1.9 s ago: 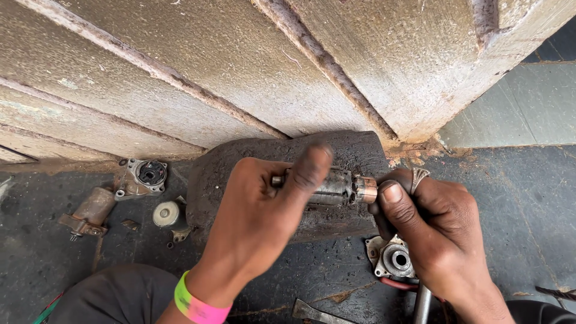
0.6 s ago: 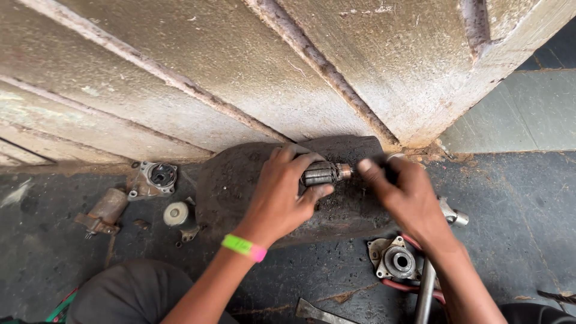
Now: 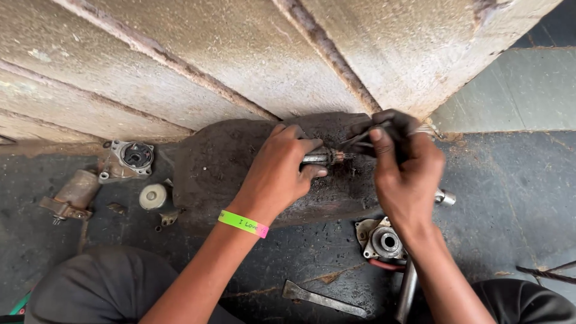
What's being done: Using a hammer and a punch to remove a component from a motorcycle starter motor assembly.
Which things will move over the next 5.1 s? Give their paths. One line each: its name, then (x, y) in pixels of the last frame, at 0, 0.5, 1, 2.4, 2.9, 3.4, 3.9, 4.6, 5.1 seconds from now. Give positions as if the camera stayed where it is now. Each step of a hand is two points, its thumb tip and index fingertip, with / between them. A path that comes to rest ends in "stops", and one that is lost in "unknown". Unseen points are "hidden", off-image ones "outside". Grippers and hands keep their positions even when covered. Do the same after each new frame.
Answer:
starter motor armature with copper commutator: (319, 157) (316, 160) (322, 167) (320, 163) (336, 155) stops
thin steel punch: (356, 139) (343, 145) (362, 140) (352, 144) (348, 140) (341, 156) (344, 159) (341, 163) (315, 113)
ball-peen hammer with steel handle: (411, 270) (411, 270) (411, 270) (411, 270) (411, 270) (408, 241) (477, 216) (432, 221) (414, 223)
left hand: (321, 175)/(318, 143) (322, 175)/(319, 144) (320, 182)/(321, 152) (340, 170)/(336, 141) (343, 156)/(353, 143) (328, 167)/(340, 154) (330, 170)/(347, 156) (332, 175)/(354, 162) (321, 120)/(329, 124)
right hand: (374, 130)/(371, 123) (365, 134)/(365, 134) (376, 129)/(373, 123) (361, 137)/(361, 128) (350, 145)/(358, 131) (396, 203)/(434, 217) (508, 166)/(462, 175) (397, 202)/(405, 221) (416, 160)/(393, 185)

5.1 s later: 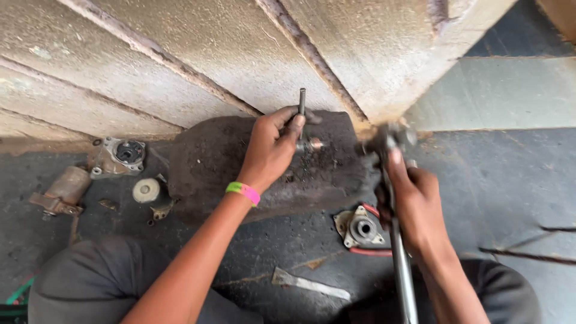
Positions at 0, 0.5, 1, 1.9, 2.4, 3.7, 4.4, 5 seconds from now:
starter motor armature with copper commutator: (306, 144) (306, 144) (306, 144) (306, 144) (306, 144) (309, 137) (316, 137) (334, 130)
thin steel punch: (302, 112) (318, 120) (323, 140) (331, 147) (331, 147) (295, 114) (304, 120) (313, 126)
ball-peen hammer with steel handle: (392, 207) (407, 207) (410, 212) (458, 153) (436, 153) (396, 201) stops
left hand: (308, 119)/(316, 122) (321, 132)/(327, 123) (320, 148)/(332, 142) (318, 158)/(328, 146) (315, 159)/(328, 144) (300, 150)/(289, 133) (323, 165)/(309, 142) (310, 144)/(310, 136)
right hand: (393, 152)/(375, 176) (404, 168)/(391, 188) (401, 170)/(391, 189) (448, 112)/(424, 129) (415, 145)/(422, 168) (393, 164)/(383, 182) (391, 162)/(380, 178) (390, 161)/(378, 178)

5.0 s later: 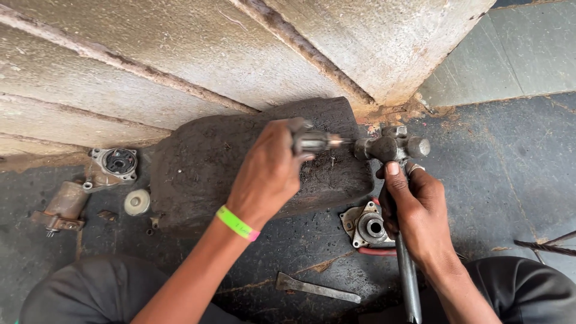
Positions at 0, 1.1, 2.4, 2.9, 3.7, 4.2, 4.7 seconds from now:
starter motor armature with copper commutator: (312, 141) (312, 153) stops
thin steel punch: (299, 127) (270, 100) (319, 123) (327, 134) (325, 129) (321, 138) (281, 80)
ball-peen hammer with steel handle: (401, 216) (400, 214) (396, 211) (437, 163) (432, 104) (412, 100) (406, 141)
left hand: (297, 148)/(295, 140) (288, 116)/(277, 127) (321, 135)/(327, 126) (316, 140)/(331, 126) (312, 141)/(324, 129) (311, 138)/(323, 130) (285, 87)/(302, 105)
right hand: (391, 165)/(379, 183) (392, 165)/(381, 185) (389, 165)/(377, 183) (416, 110)/(403, 143) (396, 83)/(397, 128) (387, 100)/(405, 142) (424, 83)/(395, 118)

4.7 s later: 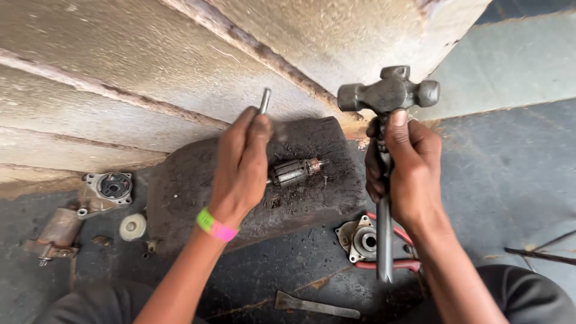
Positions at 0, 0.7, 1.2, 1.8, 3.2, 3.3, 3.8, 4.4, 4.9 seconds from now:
starter motor armature with copper commutator: (292, 172) (296, 170) (302, 164) (302, 164) (302, 164) (302, 164) (302, 164) hidden hidden
thin steel punch: (264, 106) (283, 144) (316, 133) (314, 145) (292, 130) (299, 128) (304, 134) (306, 145) (306, 145)
ball-peen hammer with steel handle: (385, 162) (389, 158) (380, 168) (383, 164) (387, 163) (385, 171) (391, 164) (394, 171) (395, 155)
left hand: (268, 113)/(286, 129) (307, 190)/(284, 166) (316, 142)/(324, 140) (313, 156)/(320, 153) (295, 135)/(305, 134) (300, 138)/(307, 136) (303, 146)/(311, 133) (298, 154)/(305, 135) (298, 154)/(307, 138)
right hand: (398, 108)/(374, 140) (399, 108)/(379, 137) (384, 115)/(366, 146) (392, 109)/(372, 139) (397, 116)/(369, 144) (395, 121)/(367, 148) (400, 116)/(371, 144) (356, 116)/(365, 151) (359, 100)/(378, 142)

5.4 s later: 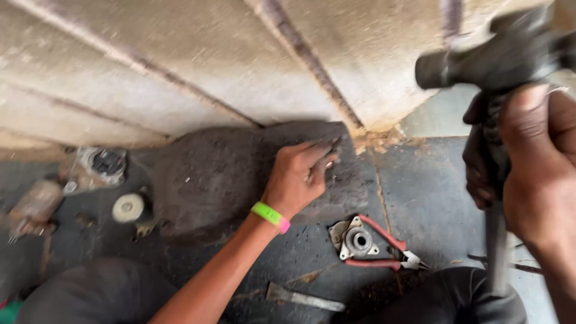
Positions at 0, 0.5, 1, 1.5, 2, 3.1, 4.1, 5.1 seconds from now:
thin steel punch: (332, 147) (332, 152) (332, 148) (335, 154) (330, 150) (333, 147) (316, 159) (339, 203)
ball-peen hammer with steel handle: (495, 144) (538, 151) (513, 120) (462, 184) (494, 195) outside outside (516, 36)
left hand: (323, 161)/(340, 142) (322, 160)/(337, 141) (323, 160)/(334, 141) (323, 161)/(338, 141) (322, 161)/(336, 143) (319, 160)/(334, 141) (332, 163)/(331, 142) (341, 178)/(341, 149)
right hand: (524, 85)/(472, 124) (463, 125)/(437, 153) (436, 160)/(444, 175) (421, 133)/(424, 164) (393, 142)/(402, 177) (396, 140)/(403, 171) (566, 84)/(492, 113) (470, 107)/(426, 137)

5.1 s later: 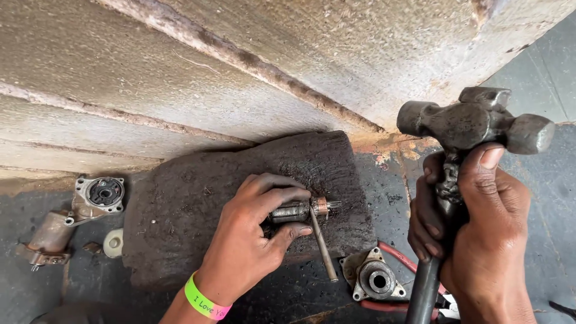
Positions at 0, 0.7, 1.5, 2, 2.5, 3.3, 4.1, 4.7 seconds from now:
starter motor armature with copper commutator: (294, 212) (299, 188) (294, 191) (287, 200) (266, 188) (303, 201) stops
thin steel punch: (323, 245) hidden hidden outside outside (436, 181) (368, 179) (354, 183)
left hand: (306, 232)/(306, 194) (291, 202)/(280, 183) (280, 205)/(276, 193) (277, 221)/(275, 189) (271, 220)/(267, 184) (278, 221)/(293, 183) (298, 214)/(303, 181) (310, 218)/(309, 188)
right hand: (497, 144)/(430, 179) (488, 175)/(416, 205) (339, 182)/(368, 228) (404, 201)/(411, 231) (566, 166)/(570, 171) (458, 179)/(448, 168) (375, 183)/(376, 165) (364, 184)/(366, 167)

